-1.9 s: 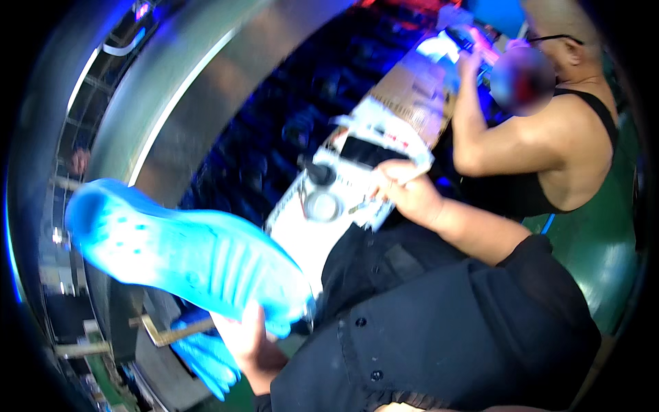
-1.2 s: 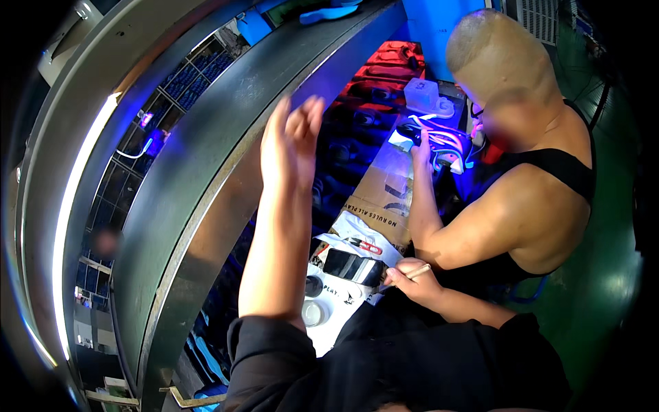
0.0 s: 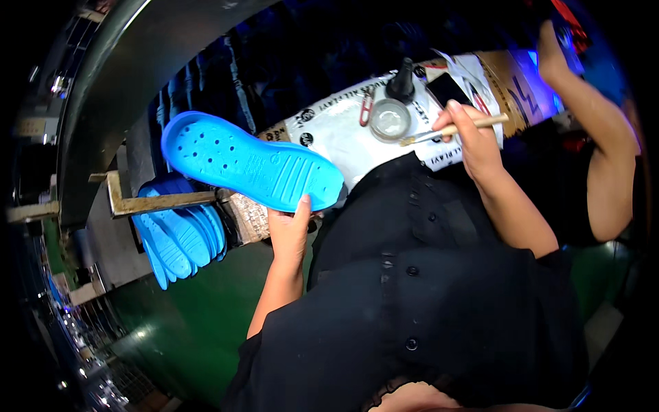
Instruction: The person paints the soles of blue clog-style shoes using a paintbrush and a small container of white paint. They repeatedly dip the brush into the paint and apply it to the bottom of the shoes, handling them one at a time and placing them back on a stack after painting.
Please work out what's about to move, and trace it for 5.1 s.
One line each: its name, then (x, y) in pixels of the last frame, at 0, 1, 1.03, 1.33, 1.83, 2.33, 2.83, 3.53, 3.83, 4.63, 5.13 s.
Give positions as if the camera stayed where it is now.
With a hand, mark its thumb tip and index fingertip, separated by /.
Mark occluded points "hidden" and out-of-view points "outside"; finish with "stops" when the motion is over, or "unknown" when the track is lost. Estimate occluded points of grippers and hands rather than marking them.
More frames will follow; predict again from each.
wooden-handled paintbrush: (453, 130) (430, 159) (432, 158) (428, 172) (434, 172) (428, 172) (507, 148) (523, 159) (494, 146) (445, 123) (451, 128)
bunch of blue shoe soles: (252, 165) (276, 104) (275, 105) (270, 110) (267, 113) (272, 111) (360, 18) hidden hidden hidden hidden
stack of blue shoe soles: (192, 229) (192, 229) (192, 229) (192, 229) (192, 229) (192, 229) (192, 229) (192, 229) (192, 229) (183, 234) (272, 239)
left hand: (304, 195)/(289, 180) (337, 173)/(314, 152) (337, 173)/(314, 152) (338, 172)/(316, 153) (343, 167)/(322, 150) (347, 167)/(330, 153) (314, 197)/(285, 120) unknown
right hand: (449, 106)/(436, 128) (402, 151)/(409, 158) (404, 151)/(410, 157) (401, 166)/(410, 169) (408, 164)/(412, 165) (406, 160)/(413, 164) (494, 129)/(484, 142) (522, 142)/(509, 154) (489, 129)/(479, 144) (442, 98)/(436, 118) (447, 103)/(443, 124)

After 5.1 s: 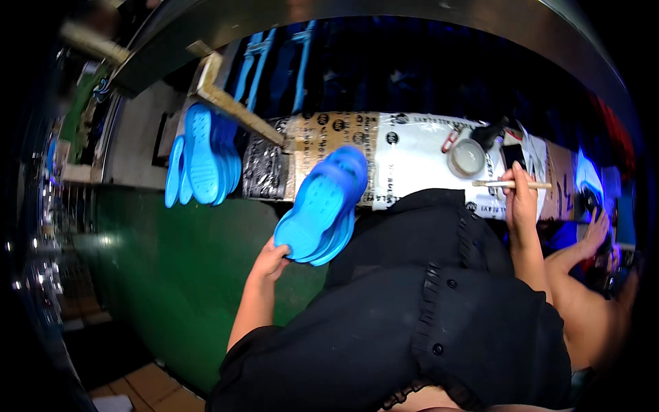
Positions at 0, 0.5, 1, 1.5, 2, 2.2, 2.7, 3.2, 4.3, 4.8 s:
wooden-handled paintbrush: (512, 184) (522, 196) (520, 184) (498, 199) (503, 195) (498, 202) (492, 205) (495, 203) (534, 205) (555, 239)
stack of blue shoe soles: (322, 206) (343, 148) (363, 151) stops
bunch of blue shoe soles: hidden hidden (328, 112) (390, 71) (390, 73) (389, 71) (384, 82) (382, 82) (341, 73) (634, 153)
left hand: (290, 249)/(291, 228) (320, 183)/(318, 175) (378, 177)/(361, 148) (432, 171)/(421, 145) (431, 173)/(423, 151) (431, 173)/(423, 152) (437, 168)/(431, 152) (436, 167)/(429, 150) (424, 148)/(422, 132) (630, 143)/(620, 133)
right hand: (517, 165)/(507, 179) (526, 177)/(512, 188) (521, 165)/(503, 177) (489, 184)/(483, 192) (489, 182)/(487, 184) (483, 189)/(483, 190) (478, 192)/(476, 193) (483, 189)/(480, 188) (532, 189)/(523, 187) (557, 223)/(547, 228)

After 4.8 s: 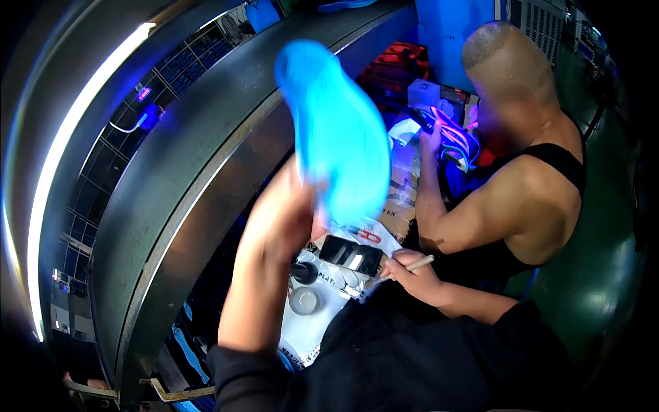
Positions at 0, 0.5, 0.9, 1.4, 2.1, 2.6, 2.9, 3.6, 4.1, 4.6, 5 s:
wooden-handled paintbrush: (402, 270) (402, 267) (360, 272) (332, 284) (336, 306) (338, 304) (332, 289) (315, 285) (302, 329) (305, 331) (305, 334)
stack of blue shoe soles: outside outside outside outside outside (237, 385) (235, 382) (235, 388) stops
bunch of blue shoe soles: hidden hidden hidden hidden hidden hidden hidden (226, 384) (210, 340) (205, 338) (203, 341)
left hand: (307, 164)/(312, 156) (280, 249)/(274, 235) outside outside outside outside/(263, 409) (244, 407)/(241, 404) (254, 402)/(247, 391) (269, 360)/(254, 353) (270, 358)/(260, 352) (270, 359)/(263, 355)
right hand: (385, 264)/(386, 276) (390, 260)/(387, 273) (353, 260)/(354, 273) (322, 270)/(328, 283) (322, 298)/(326, 311) (327, 292)/(329, 305) (318, 283)/(321, 291) (301, 283)/(306, 290) (285, 326)/(291, 332) (286, 337)/(296, 335) (288, 339)/(296, 336)

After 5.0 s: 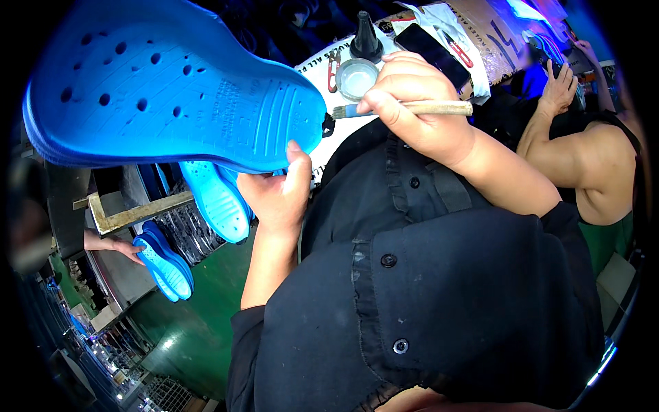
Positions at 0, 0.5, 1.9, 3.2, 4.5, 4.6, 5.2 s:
wooden-handled paintbrush: (402, 108) (391, 119) (470, 91) (475, 98) (415, 123) (414, 131) (410, 138)
stack of blue shoe soles: (216, 199) (216, 199) hidden (207, 181) (213, 208) stops
bunch of blue shoe soles: (180, 95) (171, 116) (140, 4) hidden hidden hidden hidden
bunch of blue shoe soles: hidden hidden hidden hidden (206, 110) (202, 106) (200, 86)
left hand: (295, 144)/(285, 134) (301, 141)/(285, 129) (276, 76)/(210, 36) (257, 198)/(235, 178) (300, 156)/(277, 135) (301, 153)/(278, 134) (311, 147)/(289, 128)
right hand: (367, 106)/(376, 108) (356, 113)/(368, 114) (465, 72)/(453, 88) (473, 76)/(460, 94) (382, 111)/(382, 129) (377, 119)/(382, 133) (372, 133)/(382, 132)

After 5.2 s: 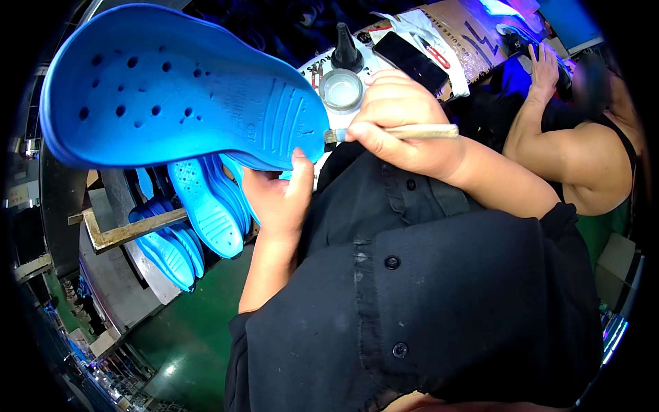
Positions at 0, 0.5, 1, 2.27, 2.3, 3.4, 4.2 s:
wooden-handled paintbrush: (391, 133) (386, 125) (397, 124) (437, 91) (440, 90) (456, 88) (424, 87)
bunch of blue shoe soles: (191, 98) (165, 118) (160, 131) (164, 73) (159, 66) hidden hidden
left hand: (298, 154)/(276, 138) (299, 142)/(289, 134) (297, 143)/(284, 135) (288, 130)/(270, 115) (284, 128)/(262, 106) (234, 86)/(230, 79) (220, 237)/(212, 219)
right hand: (355, 131)/(365, 131) (355, 119)/(364, 123) (359, 117)/(365, 124) (418, 71)/(407, 91) (424, 71)/(413, 90) (451, 72)/(440, 87) (412, 70)/(405, 88)

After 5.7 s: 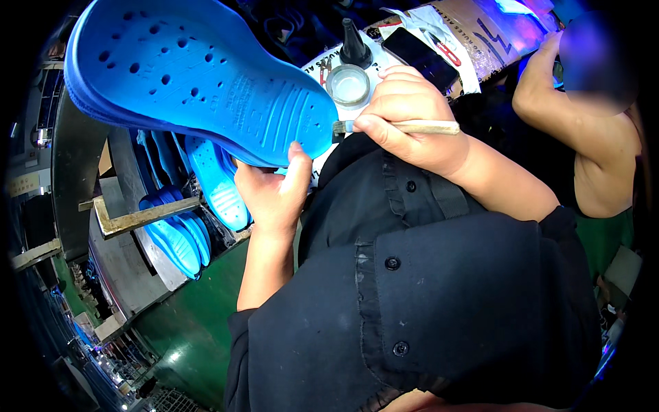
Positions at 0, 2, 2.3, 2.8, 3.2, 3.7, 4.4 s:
wooden-handled paintbrush: (396, 127) (486, 96) (510, 96) (464, 90) (438, 73) (368, 75) (405, 58)
bunch of blue shoe soles: hidden hidden hidden (273, 141) (273, 141) (269, 152) (203, 136)
left hand: (295, 146)/(269, 128) outside unknown
right hand: (364, 120)/(376, 124) (482, 74)/(471, 88) (506, 78)/(492, 89) (457, 73)/(445, 87) (429, 56)/(418, 75) (353, 75)/(360, 77) (395, 35)/(381, 56)

